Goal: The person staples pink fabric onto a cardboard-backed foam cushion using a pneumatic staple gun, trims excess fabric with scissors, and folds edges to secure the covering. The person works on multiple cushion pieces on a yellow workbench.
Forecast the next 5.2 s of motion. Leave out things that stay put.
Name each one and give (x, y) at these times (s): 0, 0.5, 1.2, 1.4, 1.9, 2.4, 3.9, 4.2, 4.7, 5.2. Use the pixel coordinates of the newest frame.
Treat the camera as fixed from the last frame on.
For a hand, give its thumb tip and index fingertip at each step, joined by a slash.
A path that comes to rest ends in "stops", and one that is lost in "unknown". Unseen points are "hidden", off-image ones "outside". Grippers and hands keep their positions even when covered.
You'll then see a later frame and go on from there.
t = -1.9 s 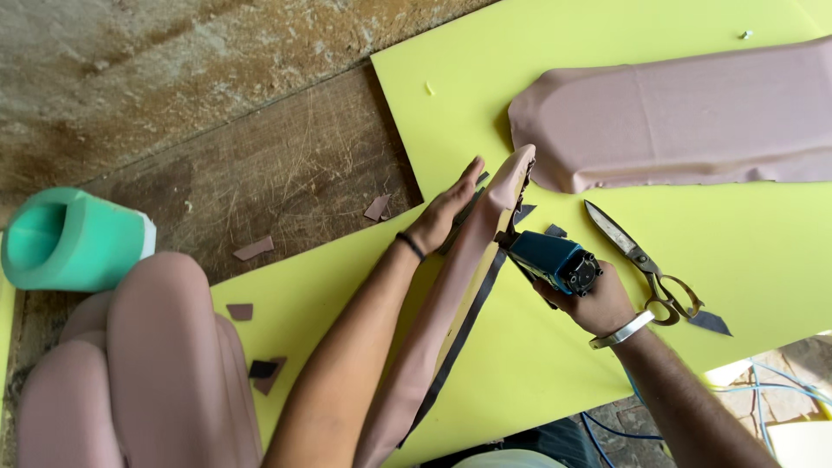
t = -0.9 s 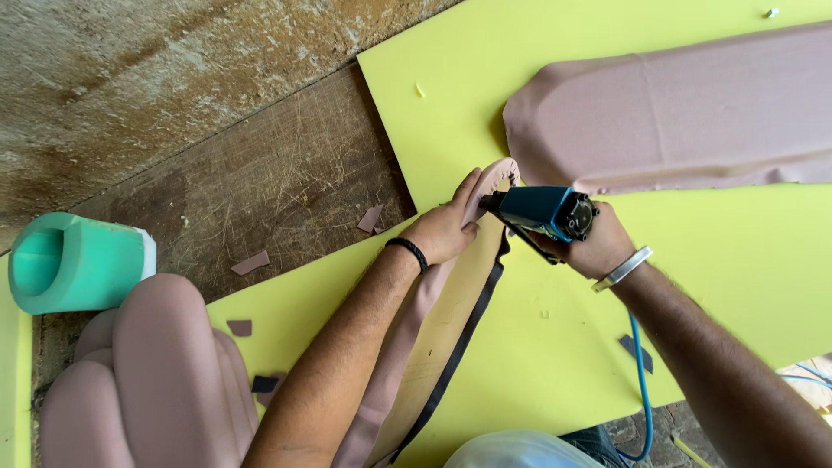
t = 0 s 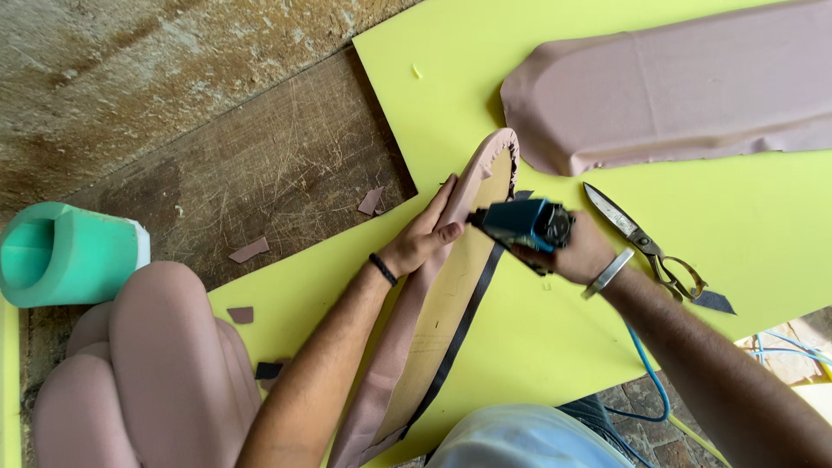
blue pneumatic staple gun: (523, 226) (577, 287) (592, 258) (614, 248) (604, 274) (583, 268) (552, 289) (624, 269) (609, 276) (557, 337)
pink cushion panel with cardboard back: (432, 302) (463, 322) (460, 351) (460, 351) (460, 351) (460, 351) (454, 348) (469, 345) (413, 317) (450, 357)
strip of metal staples: hidden hidden (433, 216) (433, 216) (429, 205) (499, 235) hidden hidden hidden hidden
left hand: (471, 235)/(451, 171) (441, 257)/(468, 235) (542, 272)/(534, 224) (519, 278)/(506, 264) (427, 218)/(420, 215) (486, 236)/(474, 219) (432, 311)/(419, 289) (425, 289)/(410, 272) (343, 281)/(342, 284) (461, 273)/(485, 232)
right hand: (521, 252)/(518, 227) (564, 302)/(555, 287) (592, 258)/(562, 244) (620, 242)/(589, 227) (616, 268)/(582, 257) (603, 267)/(565, 255) (541, 306)/(548, 273) (612, 292)/(636, 250) (592, 291)/(604, 275) (548, 363)/(552, 341)

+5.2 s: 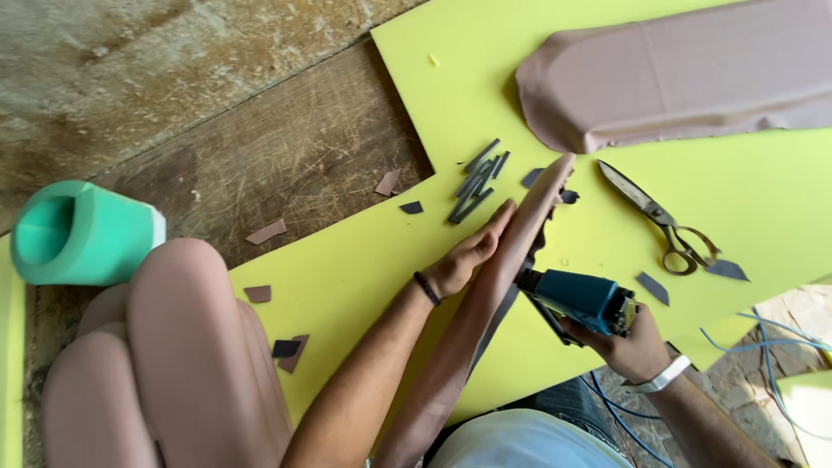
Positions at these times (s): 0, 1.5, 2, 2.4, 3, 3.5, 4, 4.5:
blue pneumatic staple gun: (578, 303) (585, 249) (537, 343) (550, 286) (514, 388) (495, 399) (448, 449) outside
pink cushion panel with cardboard back: (478, 316) (465, 315) (460, 319) (457, 318) (461, 331) (456, 319) (454, 313) (449, 310)
left hand: (489, 233)/(507, 200) (492, 252)/(492, 184) (473, 275)/(466, 224) (469, 277)/(466, 215) (441, 313)/(449, 262) (438, 316)/(435, 259) (439, 334)/(430, 256) (404, 367)/(396, 315)
right hand: (570, 327)/(573, 308) (545, 269)/(553, 252) (511, 339)/(521, 328) (537, 284)/(547, 266) (513, 351)/(526, 345) (502, 343)/(512, 318) (475, 367)/(490, 354) (462, 431)/(471, 414)

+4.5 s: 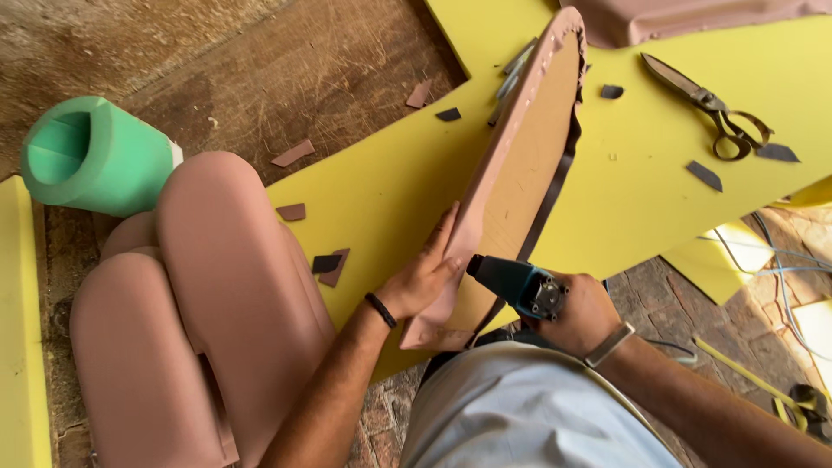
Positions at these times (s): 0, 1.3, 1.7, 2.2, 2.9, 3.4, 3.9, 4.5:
blue pneumatic staple gun: (519, 286) (480, 293) (457, 285) (441, 309) (521, 236) (615, 180) stops
pink cushion panel with cardboard back: (507, 185) (479, 172) (475, 165) (450, 170) (454, 178) (486, 121) (507, 157) (443, 13)
left hand: (456, 255)/(447, 202) (411, 284)/(395, 234) (413, 294)/(393, 234) (351, 267)/(387, 243) (339, 256)/(368, 238) (341, 193)/(343, 190) (355, 291)/(363, 284) (410, 194)/(387, 178)
right hand: (521, 311)/(528, 297) (492, 319)/(488, 295) (471, 312)/(473, 293) (472, 324)/(448, 301) (529, 266)/(531, 250) (603, 163)/(601, 133) (521, 183)/(485, 138) (499, 3)/(482, 22)

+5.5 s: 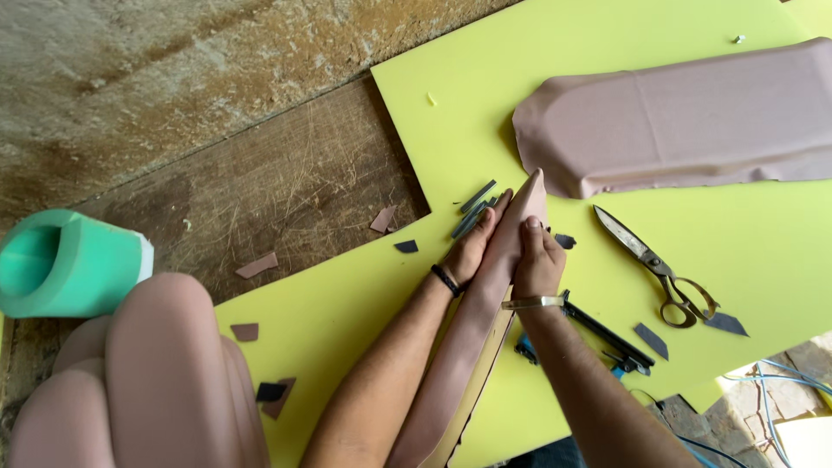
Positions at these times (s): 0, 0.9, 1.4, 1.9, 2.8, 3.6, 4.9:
blue pneumatic staple gun: (572, 341) (560, 331) (584, 213) (575, 233) (519, 345) (519, 345) (445, 380)
pink cushion panel with cardboard back: (474, 325) (460, 325) (468, 314) (468, 309) (449, 308) (442, 291) (438, 313)
left hand: (489, 210)/(510, 191) (488, 236)/(483, 182) (491, 236)/(487, 181) (492, 251)/(487, 183) (354, 370)/(388, 343) (381, 371)/(377, 359) (383, 406)/(374, 361)
right hand: (535, 218)/(517, 231) (548, 375)/(564, 326) (568, 237)/(569, 227) (556, 257)/(551, 234) (390, 380)/(408, 405) (419, 363)/(420, 376) (455, 416)/(456, 410)

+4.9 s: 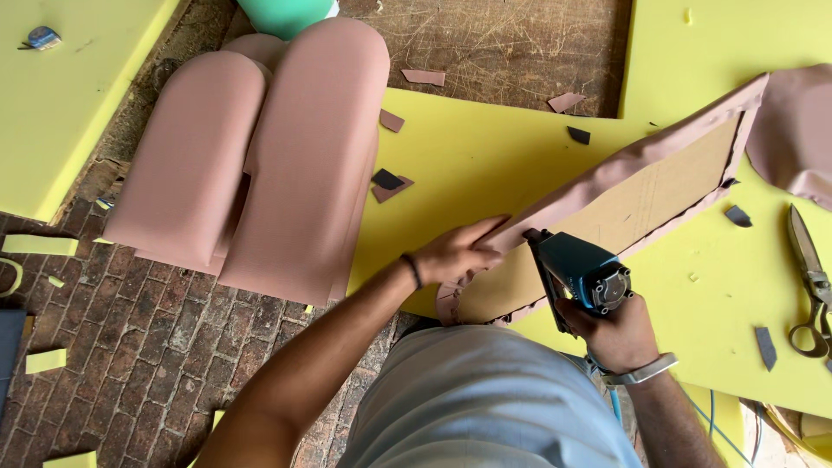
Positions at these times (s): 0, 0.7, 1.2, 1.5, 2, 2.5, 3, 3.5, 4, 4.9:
blue pneumatic staple gun: (578, 273) (535, 290) (533, 286) (530, 281) (572, 285) (655, 316) (655, 316) (652, 309) (756, 229) (708, 272)
pink cushion panel with cardboard back: (611, 214) (598, 207) (598, 200) (595, 199) (608, 201) (633, 259) (603, 246) (588, 250) (587, 249) (630, 247)
left hand: (500, 262)/(503, 226) (481, 266)/(489, 226) (478, 263)/(489, 221) (477, 262)/(485, 218) (485, 277)/(486, 231) (652, 225)/(653, 201) (672, 209)/(676, 160) (650, 203)/(682, 144) (640, 198)/(670, 142) (643, 232)/(632, 190)
right hand: (563, 309)/(564, 306) (530, 327)/(534, 314) (525, 318)/(530, 307) (520, 313)/(530, 305) (560, 316)/(573, 307) (718, 254)/(679, 256) (703, 205)/(676, 195) (613, 337)/(670, 305) (734, 251)/(743, 240) (673, 295)/(697, 288)

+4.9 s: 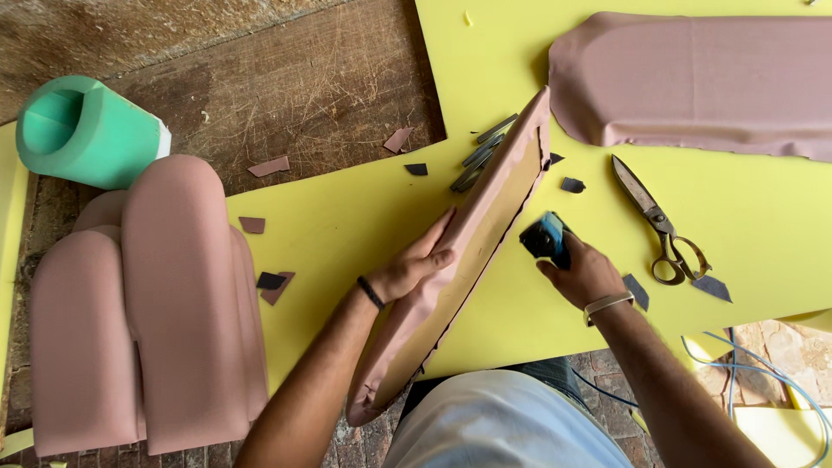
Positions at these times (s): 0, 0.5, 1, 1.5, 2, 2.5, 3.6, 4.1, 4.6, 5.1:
blue pneumatic staple gun: (550, 241) (550, 286) (550, 286) (550, 286) (556, 259) (514, 266) (447, 300) (419, 348) (431, 370) (528, 298)
pink cushion panel with cardboard back: (462, 260) (486, 278) (495, 280) (467, 259) (458, 249) (458, 254) (447, 250) (445, 256) (451, 260) (450, 253)
left hand: (456, 250)/(451, 205) (460, 285)/(475, 245) (509, 295)/(503, 232) (468, 261)/(467, 196) (437, 247)/(445, 188) (441, 258)/(449, 192) (412, 281)/(402, 226) (397, 357)/(388, 259) (400, 367)/(389, 274) (389, 337)/(387, 276)
right hand: (540, 266)/(560, 248) (535, 251)/(516, 248) (546, 258)/(526, 254) (511, 268)/(522, 268) (542, 268)/(558, 249) (509, 274)/(516, 269) (473, 309)/(488, 307) (447, 349)/(456, 332) (453, 370)/(463, 361) (535, 307)/(551, 289)

